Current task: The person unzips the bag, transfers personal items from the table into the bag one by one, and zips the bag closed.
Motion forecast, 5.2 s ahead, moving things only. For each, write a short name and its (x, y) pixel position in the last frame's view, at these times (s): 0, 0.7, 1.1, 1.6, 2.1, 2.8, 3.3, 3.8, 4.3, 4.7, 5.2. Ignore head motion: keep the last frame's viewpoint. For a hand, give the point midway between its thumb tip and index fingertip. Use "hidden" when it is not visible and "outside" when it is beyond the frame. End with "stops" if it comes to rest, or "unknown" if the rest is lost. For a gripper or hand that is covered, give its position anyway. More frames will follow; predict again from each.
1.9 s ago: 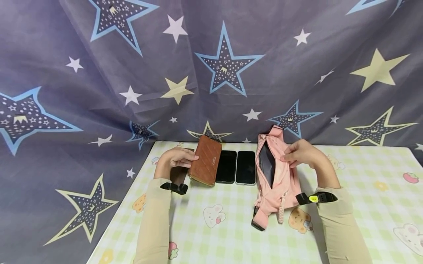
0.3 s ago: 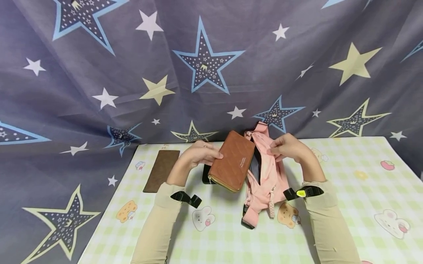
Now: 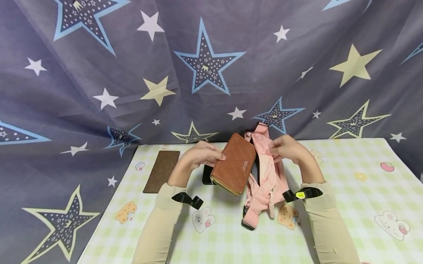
tan leather zip wallet: (234, 164) (238, 165) (240, 165) (241, 168) (240, 169) (242, 176) (244, 170) (247, 170) (246, 165) stops
left hand: (220, 157) (225, 157) (226, 157) (227, 159) (227, 159) (232, 166) (232, 160) (235, 160) (232, 158) (236, 158) (235, 155)
right hand: (261, 152) (260, 151) (258, 154) (260, 153) (257, 151) (255, 152) (254, 155) (253, 155) (252, 157) stops

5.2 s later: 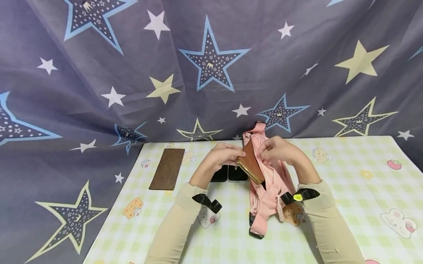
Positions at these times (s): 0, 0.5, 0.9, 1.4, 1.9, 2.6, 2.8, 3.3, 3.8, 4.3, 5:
tan leather zip wallet: (252, 162) (254, 160) (254, 161) (255, 160) (257, 159) (260, 168) (260, 172) (262, 177) (265, 174) (268, 174) (266, 162)
pink waist bag: (270, 177) (272, 177) (272, 177) (273, 177) (273, 175) (275, 176) (275, 176) (275, 176) (278, 176) stops
left hand: (239, 153) (241, 151) (241, 156) (242, 154) (248, 159) (256, 164) (256, 167) (259, 168) (262, 165) (267, 166) (262, 171)
right hand: (254, 156) (258, 161) (257, 158) (257, 157) (259, 155) (263, 157) (262, 156) (263, 156) (265, 155) (266, 152) (269, 150)

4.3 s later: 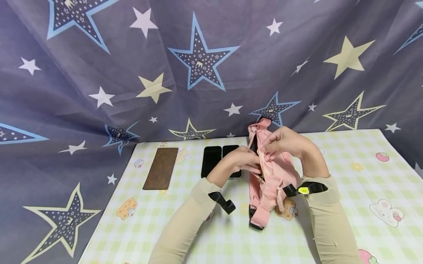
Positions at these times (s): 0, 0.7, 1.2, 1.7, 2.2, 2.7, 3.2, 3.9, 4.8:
tan leather zip wallet: (260, 171) (258, 159) (258, 153) (257, 162) (257, 162) (259, 158) (255, 152) (259, 153) (258, 154)
left hand: (259, 163) (254, 168) (250, 168) (254, 169) (251, 168) (252, 168) (254, 163) (247, 169) (247, 169)
right hand: (257, 149) (260, 147) (262, 148) (254, 147) (261, 146) (265, 148) (259, 143) (266, 140) (266, 143)

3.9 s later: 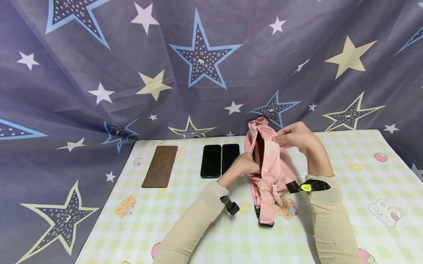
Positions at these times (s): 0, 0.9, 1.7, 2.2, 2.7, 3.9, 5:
left hand: (247, 168) (247, 168) (247, 168) (249, 169) (231, 147) (156, 147) (155, 155)

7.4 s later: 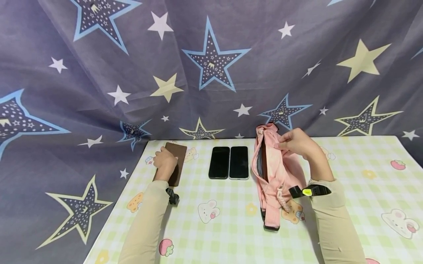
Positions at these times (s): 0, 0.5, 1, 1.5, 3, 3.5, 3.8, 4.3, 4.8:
dark brown flat wallet: (172, 164) (173, 164) (172, 164) (172, 164) (182, 162) (199, 159) (210, 159) (224, 162) (234, 161)
left hand: (165, 153) (164, 153) (163, 153) (161, 153) (174, 151) (190, 149) (199, 150) (211, 154) (220, 153)

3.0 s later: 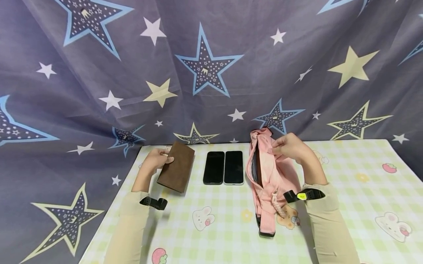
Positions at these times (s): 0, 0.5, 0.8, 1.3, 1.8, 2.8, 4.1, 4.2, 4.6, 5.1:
dark brown flat wallet: (176, 167) (193, 164) (205, 164) (219, 167) (228, 166) (237, 181) (240, 175) (241, 175) (244, 167) (252, 169)
left hand: (168, 156) (184, 154) (194, 155) (206, 158) (215, 158) (228, 170) (225, 166) (224, 166) (228, 161) (237, 161)

